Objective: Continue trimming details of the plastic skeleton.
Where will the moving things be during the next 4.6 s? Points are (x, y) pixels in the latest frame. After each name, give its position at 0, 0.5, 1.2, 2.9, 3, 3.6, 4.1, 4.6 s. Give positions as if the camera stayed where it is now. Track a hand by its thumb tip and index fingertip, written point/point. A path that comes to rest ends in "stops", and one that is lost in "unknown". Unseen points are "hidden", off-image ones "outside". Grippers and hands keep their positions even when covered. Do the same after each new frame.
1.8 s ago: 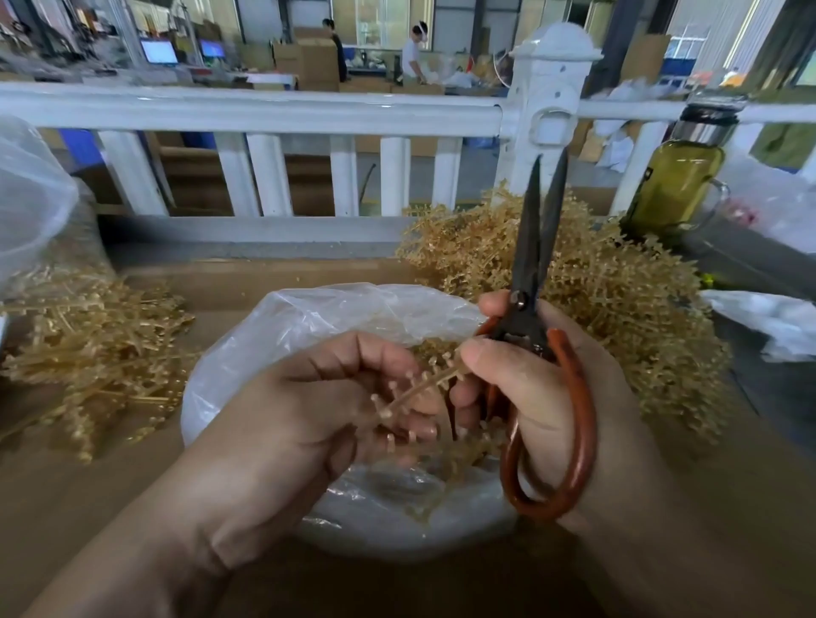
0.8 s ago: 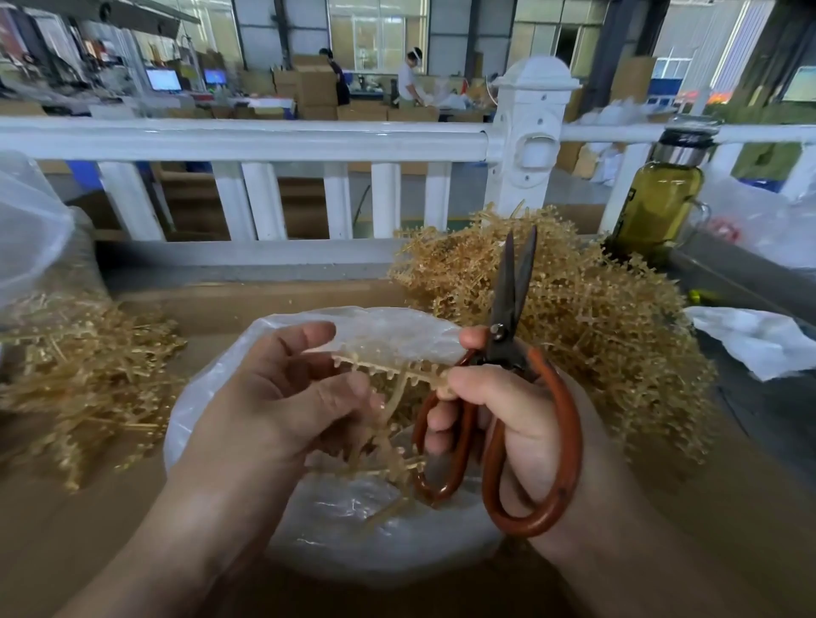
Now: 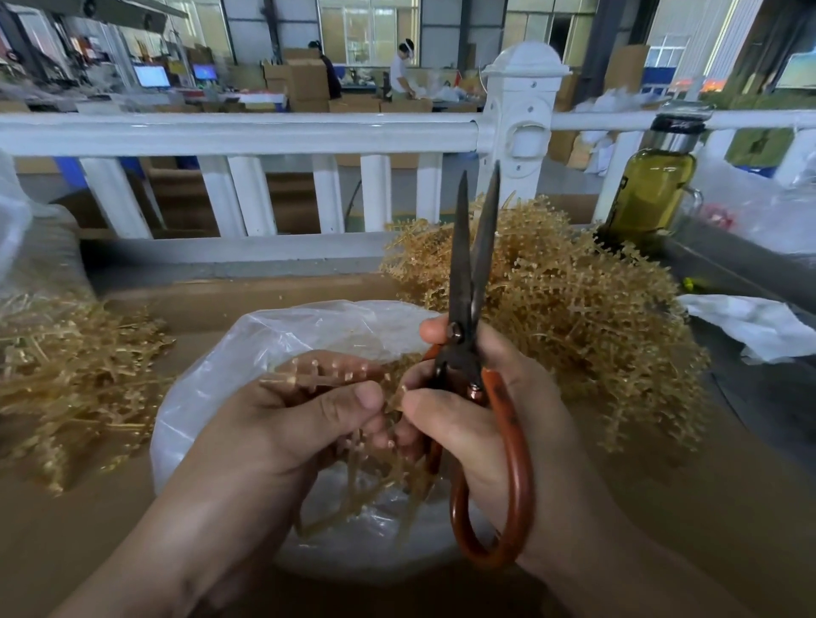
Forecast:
red-handled scissors: (459, 359) (455, 359) (415, 401) (441, 416) (438, 417) (434, 418) (425, 418) (421, 412)
translucent amber plastic skeleton: (357, 433) (309, 398) (231, 347) (248, 350) (245, 349) (255, 366) (250, 370) (264, 375)
left hand: (394, 405)/(391, 398) (330, 354)/(345, 358) (266, 322)/(263, 316) (278, 341)/(281, 336) (276, 333)/(277, 320) (275, 327)/(260, 319) (270, 325)/(271, 335) (269, 333)/(285, 339)
right hand: (395, 406)/(403, 337) (407, 394)/(412, 336) (373, 462)/(368, 377) (392, 457)/(413, 390) (394, 461)/(409, 378) (394, 453)/(422, 418) (383, 459)/(405, 401) (384, 456)/(406, 414)

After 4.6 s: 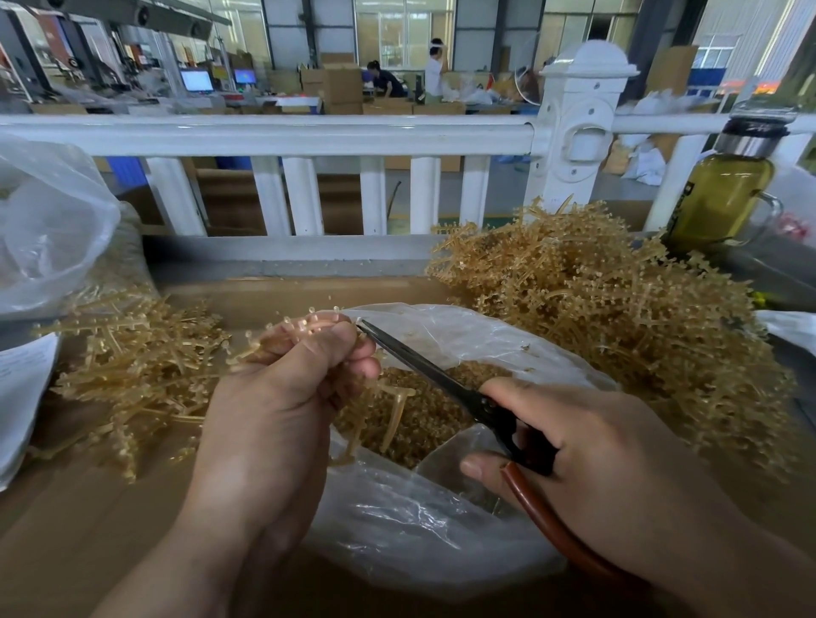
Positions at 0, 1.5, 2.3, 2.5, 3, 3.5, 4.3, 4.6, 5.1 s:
red-handled scissors: (501, 423) (507, 424) (519, 422) (521, 425) stops
translucent amber plastic skeleton: (342, 376) (349, 386) (350, 382) (352, 382) (356, 386) (356, 386) (352, 390) (350, 394) (363, 393)
left hand: (348, 334)/(361, 339) (353, 329)/(377, 350) (363, 341)/(376, 349) (362, 342)/(376, 352) (393, 358)/(384, 367) (390, 359)/(386, 369) (369, 359)/(380, 376) (367, 360)/(377, 374) (382, 359)/(387, 379)
right hand: (467, 467)/(481, 423) (467, 458)/(488, 426) (487, 466)/(489, 408) (485, 469)/(492, 402) (498, 469)/(500, 420) (496, 466)/(509, 435) (489, 465)/(504, 441) (491, 465)/(505, 444) (486, 464)/(497, 432)

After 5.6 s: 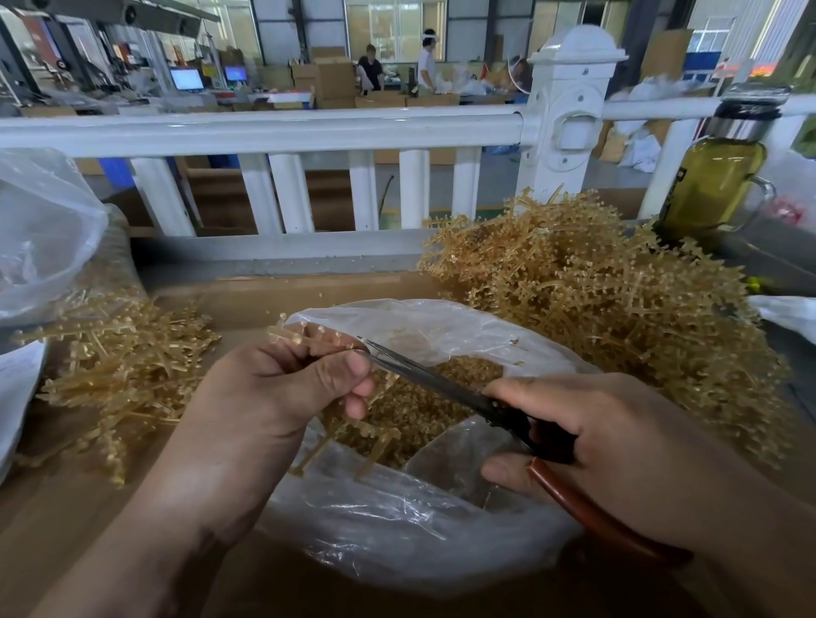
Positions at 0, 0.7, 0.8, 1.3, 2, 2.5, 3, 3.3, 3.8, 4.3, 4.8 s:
red-handled scissors: (520, 426) (525, 427) (523, 427) (524, 430) (527, 434) (524, 431) (517, 428) (526, 406) (513, 425) stops
translucent amber plastic skeleton: (349, 394) (353, 393) (351, 393) (352, 393) (356, 394) (359, 394) (348, 393) (352, 394) (374, 397) (390, 404) (398, 413)
left hand: (365, 361)/(371, 381) (369, 363)/(369, 393) (367, 364)/(368, 396) (373, 366)/(367, 394) (368, 372)/(370, 399) (386, 366)/(372, 398) (366, 364)/(370, 395) (362, 344)/(366, 369) (374, 365)/(371, 371) (393, 376)/(388, 379) (404, 385)/(395, 385)
right hand: (484, 473)/(494, 419) (486, 473)/(507, 435) (485, 470)/(515, 441) (480, 477)/(501, 442) (486, 486)/(500, 445) (485, 471)/(515, 451) (480, 462)/(511, 451) (486, 438)/(478, 401) (476, 469)/(484, 414) (471, 459)/(476, 407) (469, 457)/(475, 420)

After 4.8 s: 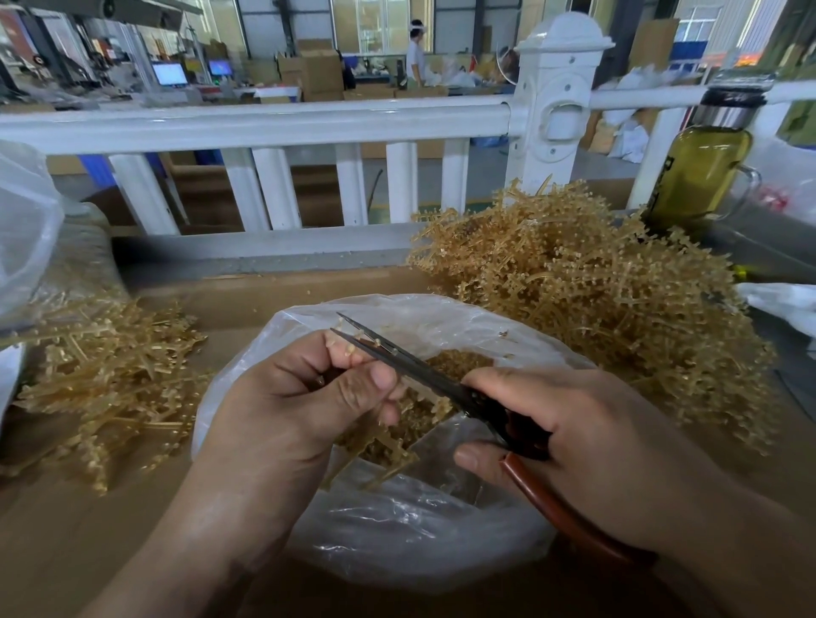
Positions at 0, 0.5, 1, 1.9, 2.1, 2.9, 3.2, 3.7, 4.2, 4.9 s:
translucent amber plastic skeleton: (386, 409) (388, 406) (389, 404) (392, 400) (391, 400) (396, 401) (404, 406) (414, 408) (410, 410) (405, 413)
left hand: (391, 381)/(383, 381) (387, 371)/(382, 379) (370, 354)/(374, 370) (370, 349)/(386, 377) (370, 347)/(385, 380) (345, 336)/(367, 364) (363, 342)/(375, 365) (371, 348)/(384, 372) (366, 347)/(379, 369) (365, 346)/(379, 371)
right hand: (458, 452)/(465, 415) (455, 441)/(471, 421) (457, 441)/(482, 429) (460, 437)/(495, 436) (460, 434)/(489, 435) (457, 442)/(477, 424) (459, 448)/(476, 420) (465, 435)/(479, 421) (459, 435)/(478, 427) (458, 436)/(469, 426)

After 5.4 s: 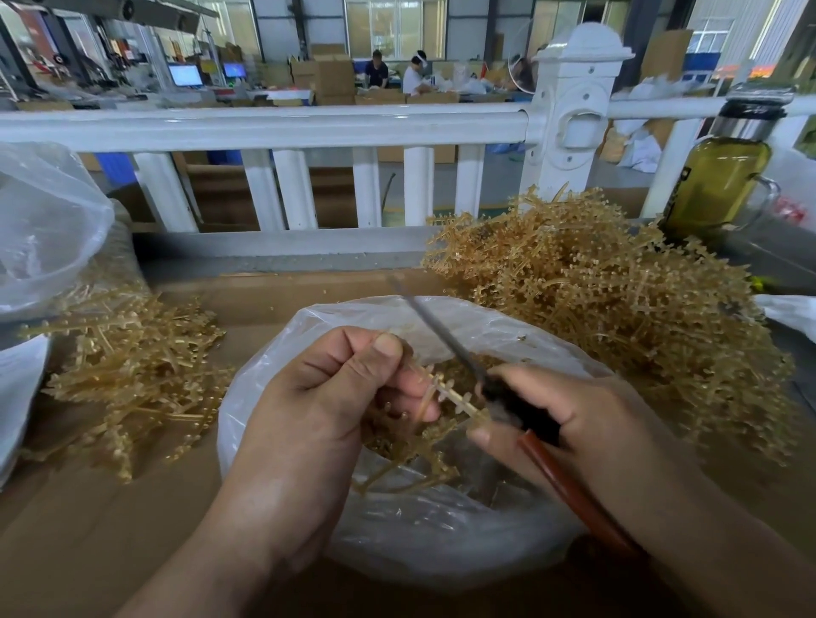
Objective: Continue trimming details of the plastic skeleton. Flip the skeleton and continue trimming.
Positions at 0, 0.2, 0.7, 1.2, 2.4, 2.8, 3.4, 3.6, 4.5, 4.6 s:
red-handled scissors: (515, 406) (531, 369) (592, 335) (565, 347) (543, 356) (584, 333) (520, 404) (522, 409) (529, 416) (526, 416)
translucent amber plastic skeleton: (425, 418) (437, 420) (476, 368) (459, 390) (414, 354) (388, 327) (337, 314) (347, 315) (383, 336) (383, 336)
left hand: (391, 344)/(411, 375) (399, 347)/(424, 388) (466, 410)/(448, 359) (447, 389)/(457, 394) (423, 381)/(416, 386) (418, 350)/(395, 361) (353, 319)/(360, 333) (360, 321)/(366, 334) (404, 347)/(389, 368) (396, 352)/(383, 372)
right hand: (475, 433)/(476, 410) (493, 398)/(481, 354) (531, 366)/(530, 307) (506, 379)/(515, 326) (487, 394)/(483, 324) (539, 354)/(540, 298) (489, 465)/(477, 364) (491, 467)/(485, 364) (481, 462)/(484, 413) (485, 463)/(482, 406)

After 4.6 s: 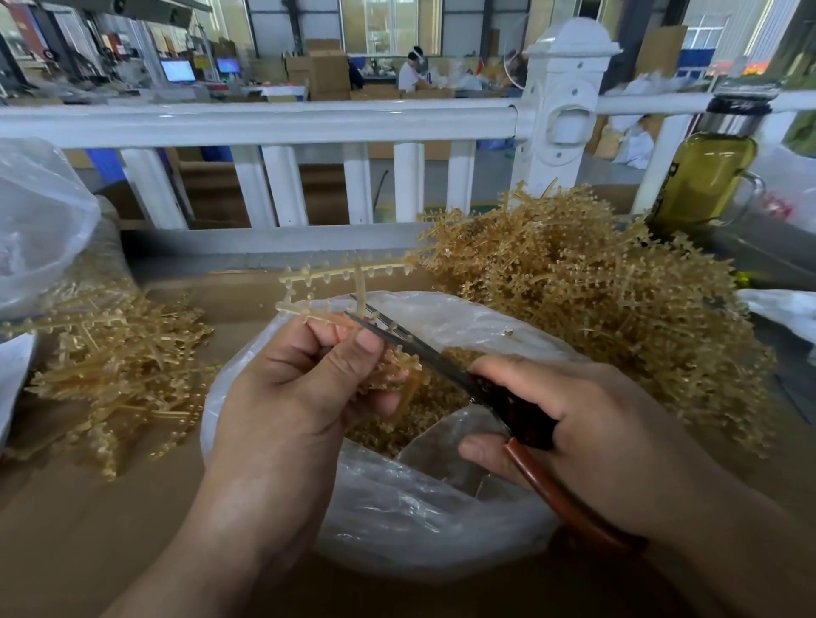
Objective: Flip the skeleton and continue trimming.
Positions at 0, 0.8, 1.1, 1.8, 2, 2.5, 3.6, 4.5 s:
translucent amber plastic skeleton: (361, 327) (362, 326) (359, 323) (360, 322) (360, 321) (354, 312) (347, 312) (364, 334)
left hand: (374, 343)/(361, 363) (390, 336)/(370, 359) (374, 334)/(365, 357) (381, 333)/(372, 350) (374, 337)/(373, 355) (360, 333)/(356, 349) (363, 325)/(359, 351) (373, 336)/(354, 335)
right hand: (463, 453)/(463, 398) (459, 445)/(464, 397) (464, 433)/(474, 407) (462, 430)/(485, 418) (464, 429)/(482, 416) (474, 432)/(481, 403) (473, 431)/(502, 428) (469, 438)/(476, 381)

